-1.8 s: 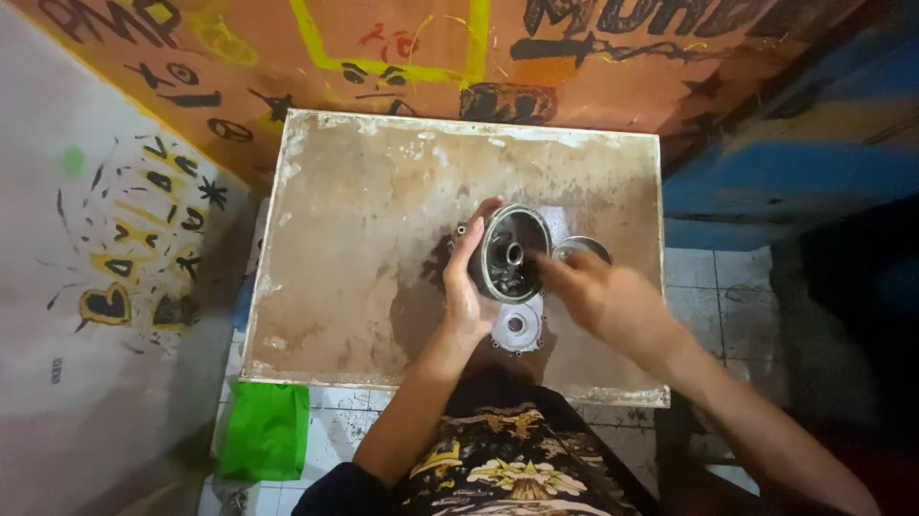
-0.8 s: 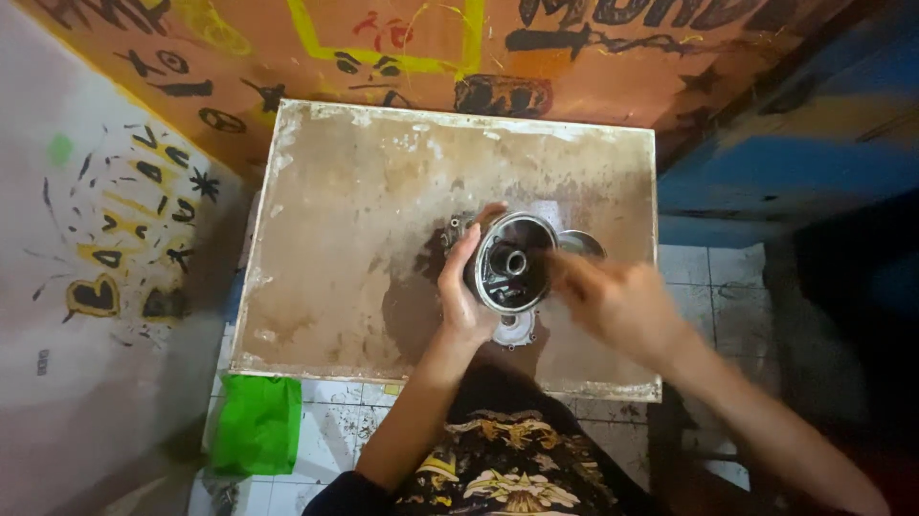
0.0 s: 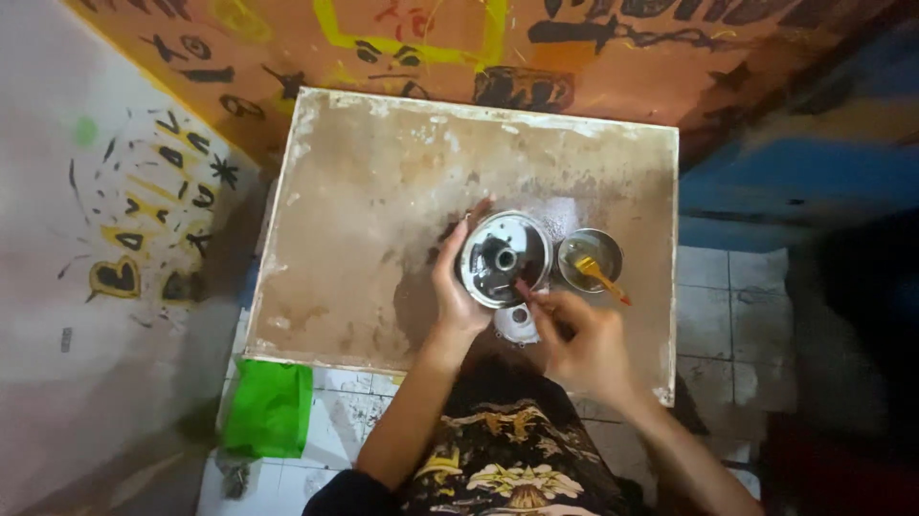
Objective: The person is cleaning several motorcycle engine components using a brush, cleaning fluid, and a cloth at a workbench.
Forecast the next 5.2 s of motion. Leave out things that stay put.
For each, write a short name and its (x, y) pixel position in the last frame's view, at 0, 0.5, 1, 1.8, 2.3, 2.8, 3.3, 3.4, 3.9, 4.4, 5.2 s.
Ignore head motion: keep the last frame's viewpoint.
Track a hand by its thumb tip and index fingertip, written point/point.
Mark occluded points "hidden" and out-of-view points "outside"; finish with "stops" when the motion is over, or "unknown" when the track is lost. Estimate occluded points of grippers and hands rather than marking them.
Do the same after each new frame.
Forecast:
round metal flywheel rotor: (505, 259) (472, 295) (446, 307) (447, 298) (437, 292) (423, 298) stops
silver engine side cover: (517, 322) (517, 322) (517, 322) (517, 322) (517, 322) (507, 311) (504, 317) (504, 317) (495, 308) (490, 285) (487, 261)
folded brown abrasive cloth: (527, 294) (524, 305) (543, 350) (559, 342) (548, 323) (539, 323) (533, 329) (532, 327) (516, 329) (515, 314) (544, 280)
left hand: (458, 226)/(493, 201) (434, 273)/(466, 261) (435, 300)/(422, 297) (433, 288)/(422, 286) (416, 291)/(412, 284) (481, 320)/(480, 309) (506, 326)/(481, 302) (508, 326)/(481, 303) (506, 315)/(484, 289) (462, 277)/(501, 287) (419, 245)/(505, 227)
right hand: (545, 302)/(541, 285) (529, 310)/(529, 300) (545, 343)/(543, 348) (562, 334)/(555, 335) (530, 323)/(541, 322) (529, 325)/(533, 314) (520, 330)/(524, 330) (517, 329)/(522, 328) (501, 331)/(505, 331) (497, 325)/(507, 307) (525, 279)/(538, 265)

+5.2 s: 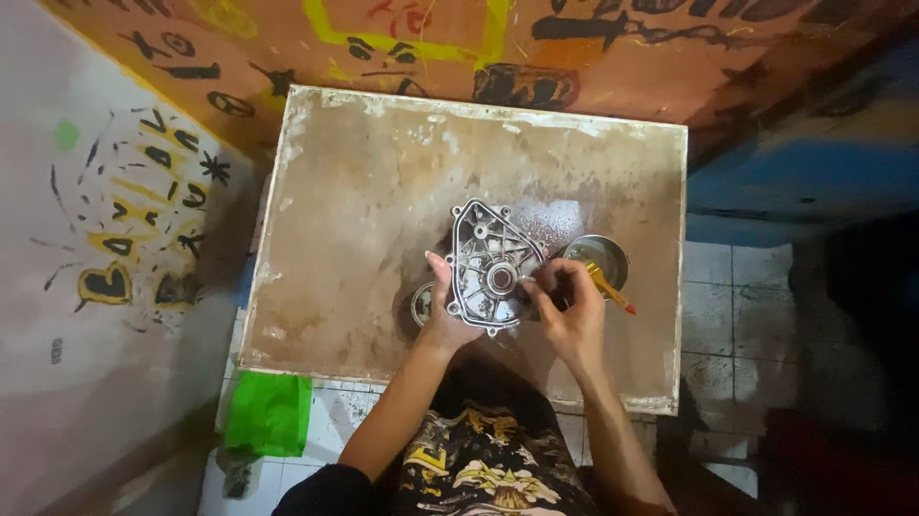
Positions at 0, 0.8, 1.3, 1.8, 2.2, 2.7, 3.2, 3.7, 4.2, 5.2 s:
silver engine side cover: (494, 268) (488, 266) (491, 264) (495, 260) (504, 251) (509, 254) (493, 264) (506, 268) (492, 273) (498, 280)
folded brown abrasive cloth: (551, 287) (533, 251) (518, 242) (524, 237) (476, 285) (477, 286) (520, 260) (494, 280) (507, 275) (487, 276)
left hand: (424, 251)/(512, 233) (424, 245)/(509, 231) (431, 248)/(511, 237) (426, 246)/(515, 237) (433, 233)/(513, 252) (440, 228)/(520, 249) (434, 223)/(518, 223) (449, 227)/(528, 253) (455, 231)/(520, 248) (462, 234)/(530, 235)
right hand: (533, 285)/(546, 272) (531, 259)/(537, 243) (522, 286)/(506, 268) (526, 284)/(507, 264) (505, 292)/(494, 282) (507, 293)/(496, 282) (516, 293)/(514, 265) (536, 310)/(499, 282) (522, 303)/(512, 270) (508, 300)/(497, 280)

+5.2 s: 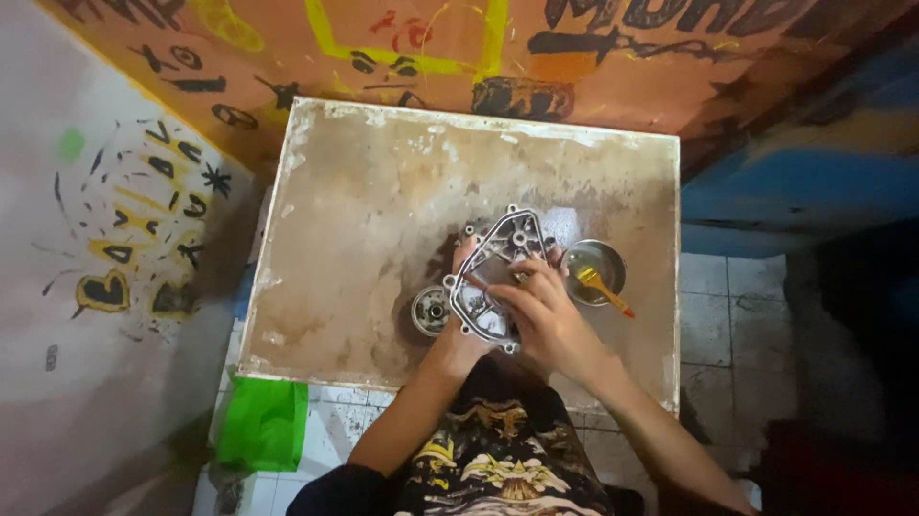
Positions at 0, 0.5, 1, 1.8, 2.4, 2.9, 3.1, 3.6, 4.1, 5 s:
folded brown abrasive cloth: (490, 278) (496, 271) (509, 245) (472, 305) (509, 277) (532, 292) (536, 291) (518, 302) stops
left hand: (464, 238)/(530, 238) (462, 235)/(516, 239) (470, 247)/(521, 237) (464, 237)/(533, 240) (463, 234)/(532, 233) (463, 236)/(535, 231) (465, 236)/(535, 228) (457, 236)/(520, 227) stops
right hand: (511, 301)/(500, 281) (516, 302)/(498, 274) (529, 281)/(516, 256) (491, 333)/(481, 305) (522, 304)/(526, 292) (527, 300)/(545, 296) (534, 301)/(544, 289) (528, 315)/(529, 299) (543, 316)/(540, 295) (525, 333)/(527, 301)

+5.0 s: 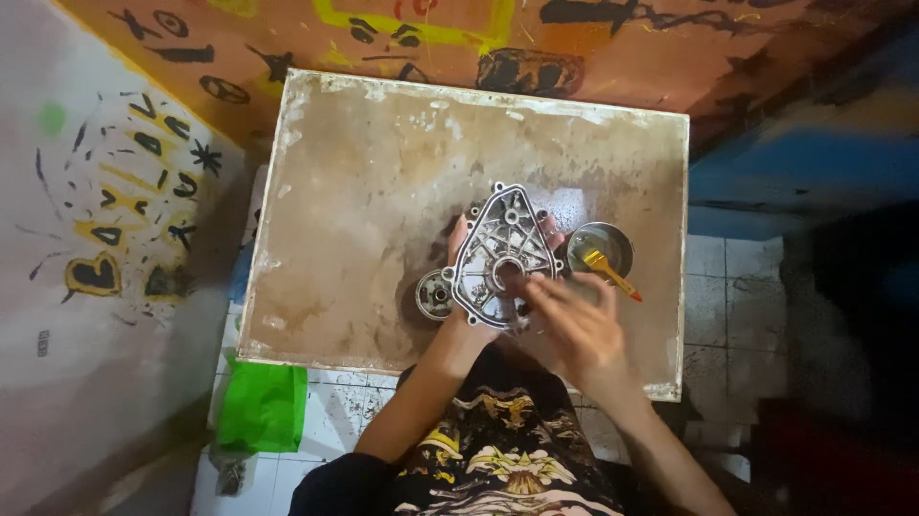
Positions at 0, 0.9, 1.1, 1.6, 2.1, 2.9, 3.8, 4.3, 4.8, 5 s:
folded brown abrasive cloth: (523, 288) (489, 280) (506, 259) (522, 241) (529, 237) (538, 253) (520, 300) (512, 310) (553, 261) (516, 292)
left hand: (458, 214)/(524, 200) (459, 213)/(540, 216) (465, 210)/(539, 209) (471, 209)/(549, 212) (472, 213)/(541, 203) (451, 206)/(526, 199) (458, 197)/(538, 199) (467, 199)/(545, 197) (479, 203)/(550, 204) (476, 208)/(554, 210)
right hand: (528, 317)/(530, 285) (502, 329)/(488, 288) (519, 303)/(509, 269) (528, 294)/(517, 254) (530, 291)/(519, 261) (536, 306)/(527, 274) (540, 326)/(530, 309) (536, 334)/(532, 324) (533, 309)/(543, 279) (533, 310)/(530, 287)

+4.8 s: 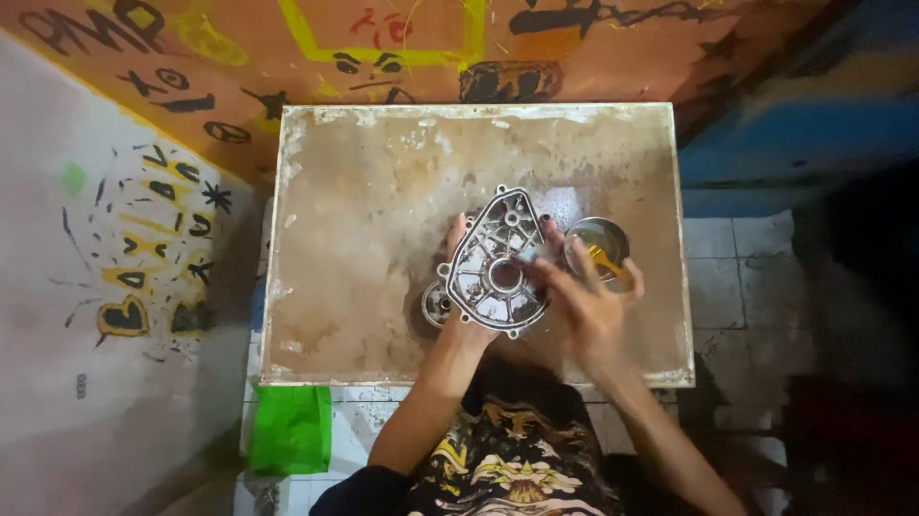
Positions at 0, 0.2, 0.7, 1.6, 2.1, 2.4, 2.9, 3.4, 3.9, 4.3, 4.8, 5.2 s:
silver engine side cover: (498, 262) (496, 260) (494, 259) (494, 272) (511, 261) (512, 253) (519, 249) (510, 261) (507, 265) (509, 260) (488, 253) (475, 240)
folded brown abrasive cloth: (534, 264) (501, 297) (478, 295) (499, 232) (455, 283) (452, 280) (456, 280) (485, 224) (488, 225) (488, 234) (520, 229) (486, 266)
left hand: (457, 214)/(525, 208) (454, 219)/(529, 214) (447, 213)/(525, 208) (455, 224)/(522, 207) (457, 222)/(531, 229) (525, 232)/(497, 227) (471, 208)/(552, 219) (472, 216)/(547, 214) (459, 219)/(538, 220) (461, 214)/(531, 210) (424, 220)/(504, 189) (405, 222)/(466, 172)
right hand: (519, 312)/(525, 282) (521, 313)/(514, 291) (497, 312)/(482, 299) (520, 259)/(510, 240) (495, 287)/(477, 266) (491, 289)/(472, 273) (496, 303)/(477, 281) (498, 279)/(482, 257) (507, 273)/(490, 250) (511, 285)/(495, 258) (512, 289)/(505, 253) (504, 308)/(496, 275)

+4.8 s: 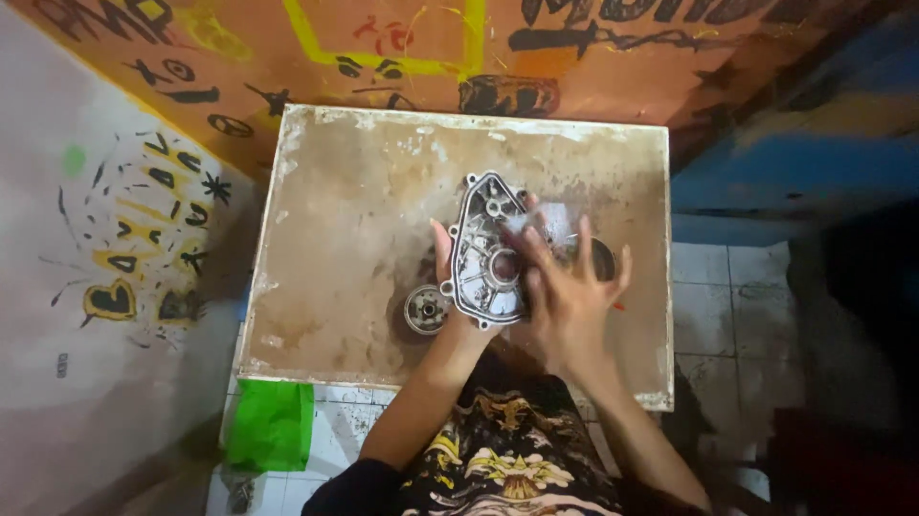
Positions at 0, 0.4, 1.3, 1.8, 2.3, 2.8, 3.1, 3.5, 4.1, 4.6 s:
silver engine side cover: (490, 254) (477, 241) (461, 241) (473, 240) (496, 245) (504, 246) (502, 250) (503, 269) (510, 268) (506, 282)
folded brown abrasive cloth: (523, 232) (487, 267) (484, 295) (486, 287) (480, 279) (490, 247) (480, 262) (509, 215) (531, 200) (518, 231)
left hand: (429, 218)/(509, 192) (410, 219)/(472, 173) (389, 217)/(465, 169) (402, 223)/(468, 170) (428, 221)/(507, 176) (437, 225)/(524, 183) (435, 226)/(519, 189) (483, 252)/(528, 205) (492, 253)/(539, 218) (493, 263)/(524, 216)
right hand: (511, 291)/(506, 255) (503, 310)/(496, 276) (517, 307)/(504, 280) (517, 300)/(514, 279) (513, 301)/(510, 268) (513, 284)/(501, 254) (503, 301)/(488, 267) (520, 248)/(523, 212) (515, 259)/(520, 211) (526, 277)/(515, 231)

